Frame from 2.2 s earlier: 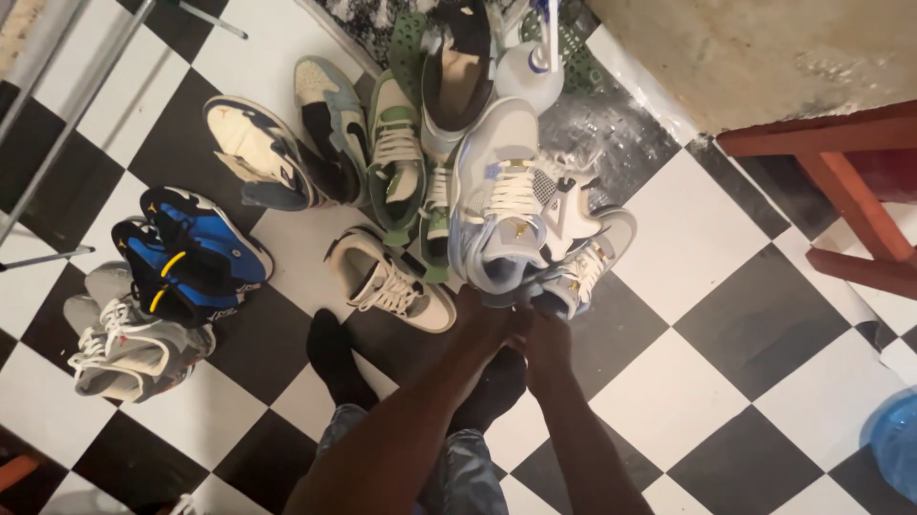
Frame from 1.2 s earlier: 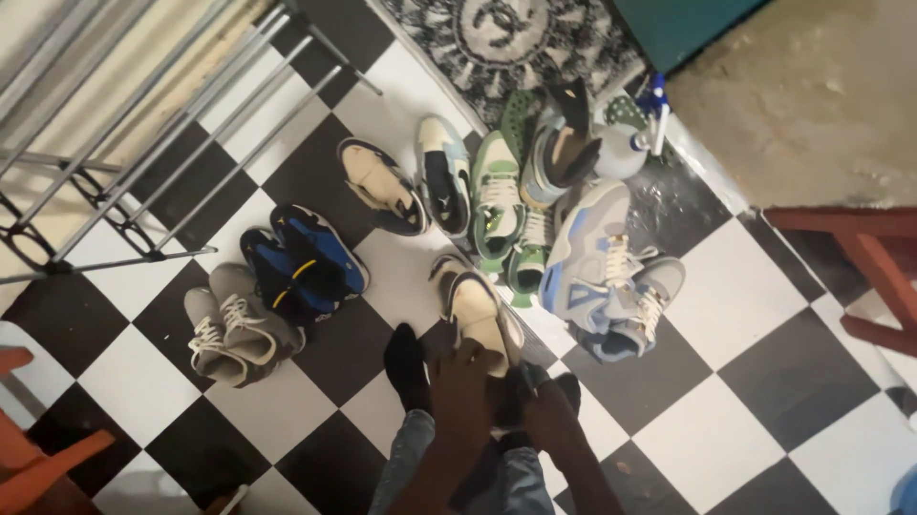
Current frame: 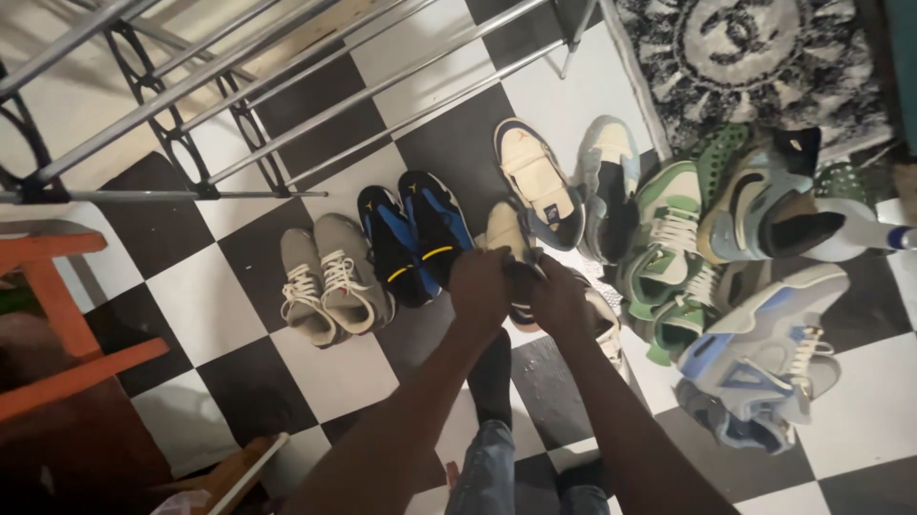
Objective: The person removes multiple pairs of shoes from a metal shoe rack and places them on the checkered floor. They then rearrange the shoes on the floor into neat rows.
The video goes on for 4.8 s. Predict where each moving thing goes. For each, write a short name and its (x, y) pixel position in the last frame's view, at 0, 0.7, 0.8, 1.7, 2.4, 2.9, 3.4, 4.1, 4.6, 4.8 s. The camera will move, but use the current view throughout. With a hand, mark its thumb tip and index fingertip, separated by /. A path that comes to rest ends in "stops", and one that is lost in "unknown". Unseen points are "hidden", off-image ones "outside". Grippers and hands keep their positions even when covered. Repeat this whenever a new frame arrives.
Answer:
cream and navy sneaker: (512, 257) (476, 210) (475, 213) (483, 201) stops
grey and light blue sneaker: (759, 340) (759, 340) (759, 340) (759, 340) (759, 340) (759, 340) (777, 340) (692, 380) (441, 441) (408, 430)
left hand: (504, 274)/(507, 251) (480, 245)/(489, 225) (469, 242)/(478, 223) (503, 264)/(492, 235) (583, 352)/(584, 337) (586, 345)/(594, 335) (771, 436)/(761, 392) (710, 483)/(678, 426) outside/(398, 484) outside/(376, 471)
right hand: (542, 283)/(538, 255) (505, 271)/(511, 251) (508, 273)/(507, 250) (518, 306)/(529, 280) (679, 412)/(667, 400) (688, 421)/(673, 411) (751, 456)/(733, 444) (734, 509)/(756, 469) outside/(458, 489) (413, 491)/(421, 466)

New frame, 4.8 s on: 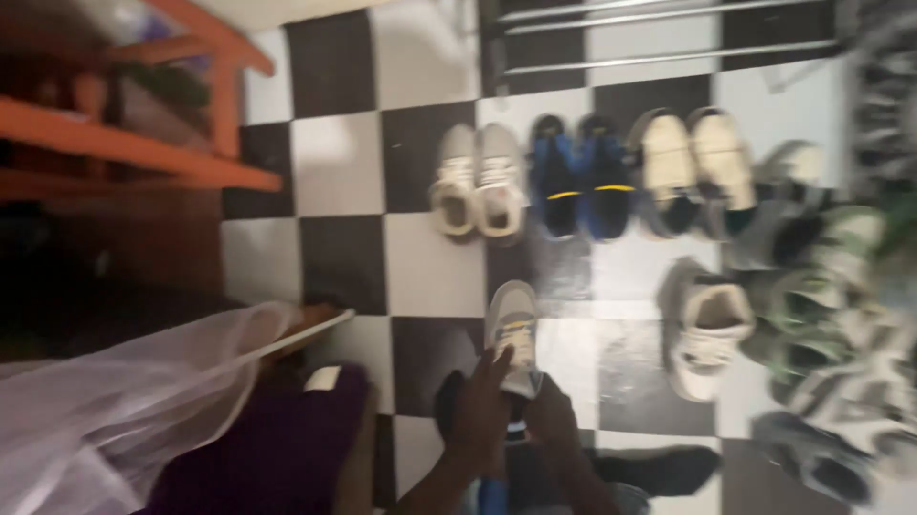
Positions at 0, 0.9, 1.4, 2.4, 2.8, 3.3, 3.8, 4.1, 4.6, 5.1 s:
grey and light blue sneaker: (513, 343) (466, 299) (456, 302) (456, 302) (456, 302) (456, 302) (456, 302) (453, 290) (458, 293) (460, 303)
grey and light blue sneaker: (828, 458) (828, 458) (828, 458) (825, 428) (823, 452) (777, 447) (580, 363) (522, 315) (501, 294) (501, 306)
left hand: (495, 396)/(508, 351) (443, 316)/(450, 296) (548, 365)/(553, 357) (834, 458)/(823, 462) (839, 473)/(812, 485) (796, 509)/outside (552, 406)/(556, 417) (445, 327)/(434, 300) (432, 316)/(441, 288) (530, 343)/(539, 336)
right hand: (516, 391)/(526, 375) (480, 345)/(481, 322) (580, 373)/(573, 353) outside (821, 509)/(821, 496) (777, 494)/(774, 474) (600, 415)/(600, 388) (536, 352)/(536, 327) (516, 336)/(522, 307) (574, 379)/(561, 368)

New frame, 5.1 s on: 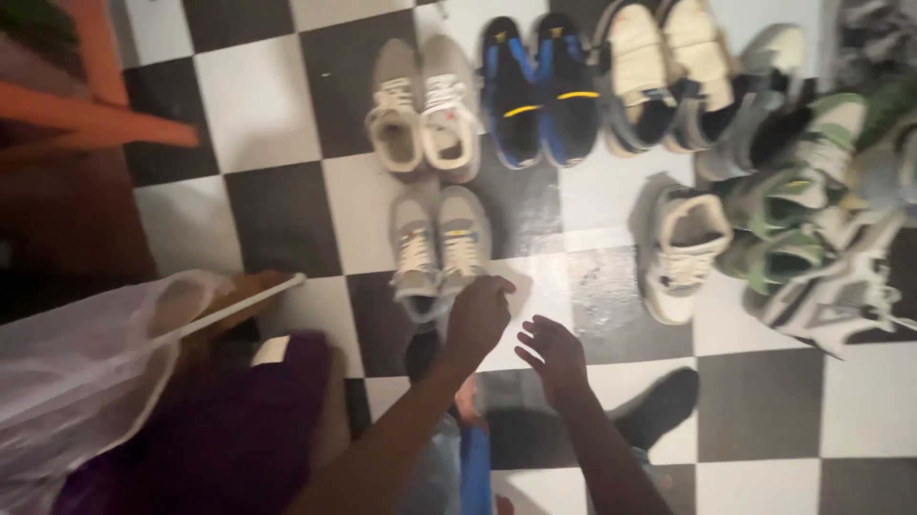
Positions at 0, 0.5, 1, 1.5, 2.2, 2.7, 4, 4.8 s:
white sneaker with grey and black trim: (683, 253) (682, 247) (655, 290) (592, 257) (588, 236) (605, 261) stops
white sneaker with grey and black trim: (834, 286) (834, 286) (834, 286) (834, 286) (834, 286) (834, 286) (860, 326) (563, 261)
left hand: (499, 296)/(509, 288) (704, 273)/(703, 239) (640, 291)/(634, 285) (588, 279)/(591, 277) (586, 259)/(594, 259) (714, 344)/(719, 344) (802, 372)/(791, 354) (558, 344)/(548, 312)
right hand: (550, 331)/(536, 320) (687, 355)/(668, 344) (638, 367)/(641, 341) (603, 310)/(621, 290) (606, 306)/(620, 292) (754, 353)/(746, 335) (916, 389)/(887, 360) (603, 359)/(574, 334)

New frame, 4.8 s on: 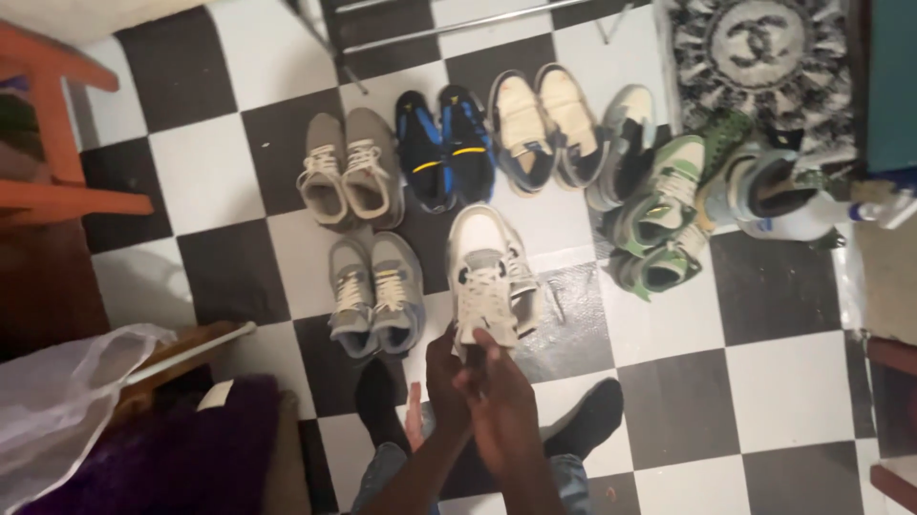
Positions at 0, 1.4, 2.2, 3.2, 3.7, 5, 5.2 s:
grey and light blue sneaker: (351, 295) (351, 295) (355, 271) (353, 285) stops
grey and light blue sneaker: (396, 290) (396, 290) (401, 263) (394, 283) stops
white sneaker with grey and black trim: (521, 286) (498, 250) (489, 262) stops
white sneaker with grey and black trim: (481, 279) (454, 254) (441, 266) stops
green and white sneaker: (661, 193) (661, 193) (661, 193) (661, 193) (661, 193) (643, 243) (636, 288)
left hand: (477, 351)/(466, 323) (438, 287)/(443, 262) (349, 306)/(345, 298) (454, 350)/(454, 337) (651, 345)/(651, 345) (661, 286)/(655, 273) (652, 331)/(643, 317)
right hand: (500, 355)/(481, 338) (517, 303)/(525, 266) (402, 337)/(416, 326) (526, 352)/(518, 344) (692, 346)/(676, 334) (657, 313)/(641, 304) (647, 333)/(630, 339)

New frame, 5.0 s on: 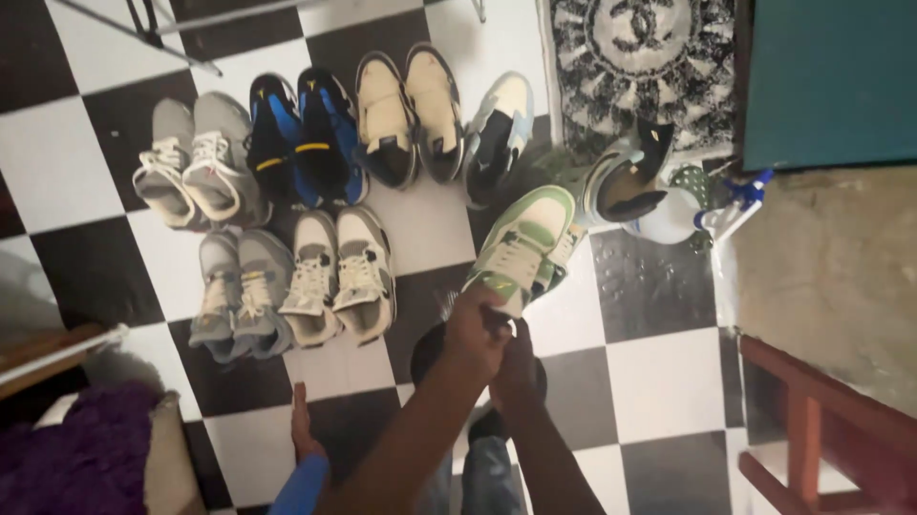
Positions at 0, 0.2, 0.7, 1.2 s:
green and white sneaker: (519, 255) (506, 302) (430, 267) (418, 252)
left hand: (499, 312)/(497, 297) (477, 362)/(475, 345) (421, 307)/(419, 307) (415, 296)/(418, 295)
right hand: (511, 332)/(499, 323) (501, 352)/(482, 360) (442, 327)/(451, 310) (445, 311)/(441, 305)

